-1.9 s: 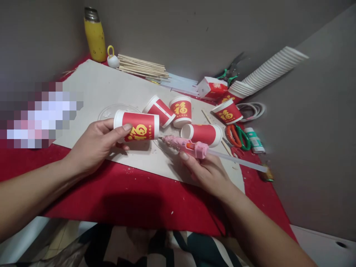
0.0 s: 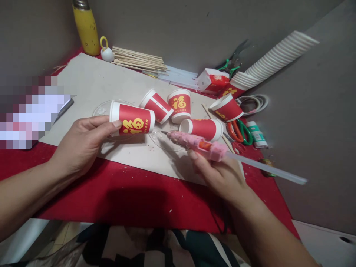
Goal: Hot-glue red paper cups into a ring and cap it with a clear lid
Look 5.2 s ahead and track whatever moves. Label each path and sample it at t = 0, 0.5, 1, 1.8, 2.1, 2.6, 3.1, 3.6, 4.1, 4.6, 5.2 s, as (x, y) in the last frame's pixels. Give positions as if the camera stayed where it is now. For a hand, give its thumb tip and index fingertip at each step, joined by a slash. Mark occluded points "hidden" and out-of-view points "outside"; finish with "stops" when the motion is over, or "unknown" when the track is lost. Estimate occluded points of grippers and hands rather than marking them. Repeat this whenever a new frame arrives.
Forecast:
pink hot glue gun: (200, 145) (241, 189) (238, 189) (235, 189) (231, 189) (230, 191) (229, 189) (231, 191) (232, 190) (258, 192) (260, 196)
red paper cup: (132, 119) (146, 132) (151, 130) (150, 126) (154, 122) (151, 127) (150, 127) (159, 132) (161, 134) (158, 130) (158, 130)
red paper cup: (226, 108) (226, 108) (226, 108) (226, 108) (226, 108) (226, 108) (226, 108) (226, 108) (226, 108) (226, 108) (239, 94)
left hand: (127, 124)/(129, 126) (145, 138)/(139, 136) (159, 130)/(142, 136) (162, 142)/(162, 124) (165, 138)/(167, 121) (163, 140)/(167, 123) (162, 143)/(165, 115) (179, 148)/(187, 115) (191, 151)/(193, 117) (254, 98)/(238, 86) (267, 93)/(262, 87)
right hand: (187, 152)/(177, 140) (230, 195)/(231, 193) (230, 193)/(233, 194) (232, 193)/(228, 192) (231, 192)/(227, 193) (227, 192)/(229, 196) (226, 191)/(226, 194) (231, 190)/(229, 194) (230, 191)/(230, 196) (261, 193)/(259, 199) (266, 200)/(264, 204)

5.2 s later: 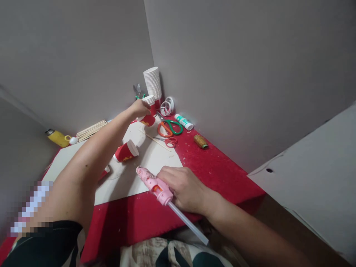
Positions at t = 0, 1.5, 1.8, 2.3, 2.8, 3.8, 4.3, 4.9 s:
pink hot glue gun: (155, 186) (125, 173) (131, 174) (129, 173) (131, 176) stops
red paper cup: (147, 119) (98, 234) (96, 237) (95, 238) (95, 237) stops
left hand: (150, 115)/(151, 111) (114, 195)/(121, 186) (113, 195)/(120, 181) (112, 195)/(120, 179) (112, 195)/(120, 178) (112, 195)/(118, 176) stops
right hand: (158, 187)/(163, 190) (118, 180)/(120, 173) (124, 182)/(124, 174) (123, 181)/(123, 173) (126, 185)/(124, 176) (124, 185)/(122, 175) (126, 188)/(124, 179) (125, 188)/(123, 179)

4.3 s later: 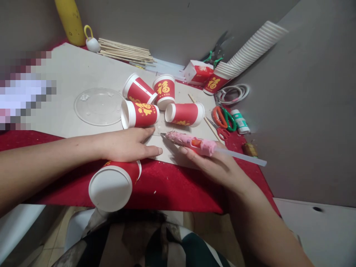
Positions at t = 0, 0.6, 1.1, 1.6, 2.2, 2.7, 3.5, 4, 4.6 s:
pink hot glue gun: (192, 142) (201, 142) (239, 137) (228, 142) stops
red paper cup: (140, 114) (140, 114) (140, 114) (140, 114) (140, 114) (142, 112) (144, 114) (141, 110) (133, 112)
red paper cup: (115, 181) (116, 180) (113, 173) (142, 153) (201, 138) (174, 131) (165, 123) (167, 121) (173, 131)
left hand: (165, 149)/(154, 128) (168, 150)/(153, 128) (175, 150)/(164, 133) (180, 126)/(173, 127) (152, 93)/(156, 90) (143, 122)/(142, 109) (142, 123)/(138, 112) (148, 124)/(148, 96) (174, 158)/(191, 129)
right hand: (179, 150)/(171, 137) (186, 150)/(174, 137) (230, 142)/(237, 142) (245, 160)/(275, 121) (191, 148)/(205, 122) (166, 132)/(176, 118) (157, 124)/(166, 110) (154, 131)/(168, 107) (188, 85)/(189, 77)

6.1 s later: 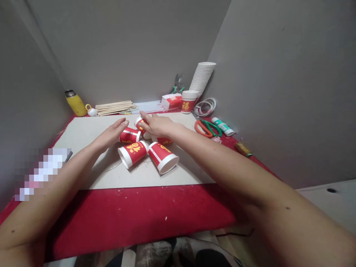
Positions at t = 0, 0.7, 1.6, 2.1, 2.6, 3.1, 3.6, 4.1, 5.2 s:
red paper cup: (142, 125) (142, 125) (145, 126) (146, 125) (147, 125) (148, 124) (149, 123) (148, 123) (145, 126)
left hand: (128, 120)/(126, 118) (128, 126)/(123, 117) (149, 121)/(146, 122) (146, 117)/(150, 118) (149, 117)/(144, 125) (149, 114)/(145, 125) (149, 114)/(145, 125) (147, 113)/(144, 124) (110, 144)/(110, 145)
right hand: (138, 124)/(141, 112) (139, 122)/(142, 108) (153, 141)/(150, 138) (148, 135)/(140, 109) (146, 133)/(142, 107) (145, 131)/(146, 110) (145, 131)/(145, 115) (145, 132)/(142, 114) (178, 144)/(178, 146)

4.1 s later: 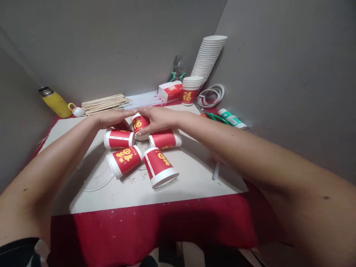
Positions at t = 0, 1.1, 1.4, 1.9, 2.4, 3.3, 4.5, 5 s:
red paper cup: (160, 167) (160, 167) (160, 167) (160, 167) (149, 170) (147, 164) (152, 172) (152, 172)
left hand: (139, 112)/(138, 126) (94, 159)/(96, 158) (95, 156)/(99, 155) (81, 141)/(84, 141) (136, 130)/(134, 119) (145, 131)/(143, 114) (105, 196)/(118, 185) (125, 182)/(128, 175)
right hand: (138, 137)/(134, 113) (180, 150)/(179, 154) (173, 151)/(174, 155) (171, 154)/(170, 158) (146, 185)/(142, 161) (140, 180)/(138, 161) (162, 110)/(162, 114) (145, 128)/(146, 125)

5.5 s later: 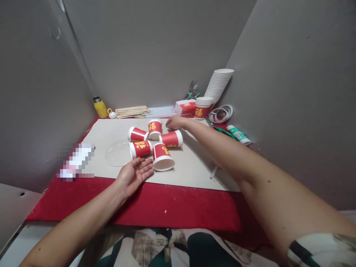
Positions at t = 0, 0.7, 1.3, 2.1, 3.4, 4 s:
red paper cup: (141, 149) (141, 148) (140, 146) (135, 147) (144, 143) (150, 137)
red paper cup: (162, 156) (162, 155) (161, 157) (157, 159) (171, 155) (178, 153)
red paper cup: (137, 135) (139, 133) (139, 133) (135, 132) (141, 128) (149, 123)
red paper cup: (155, 128) (156, 128) (158, 129) (157, 129) (163, 122) (171, 120)
red paper cup: (171, 139) (172, 138) (174, 142) (173, 143) (185, 134) (193, 135)
clear plastic lid: hidden hidden hidden (151, 144) (157, 145) (164, 144)
left hand: (142, 159)/(144, 157) (141, 157)/(144, 155) (141, 158)/(142, 157) (144, 158)/(143, 153) (149, 163)/(148, 156) (147, 147)/(143, 139)
right hand: (162, 127)/(163, 126) (161, 130)/(162, 130) (164, 133)/(163, 136) (168, 132)/(169, 134) (172, 147)/(171, 146) (177, 145)/(176, 146)

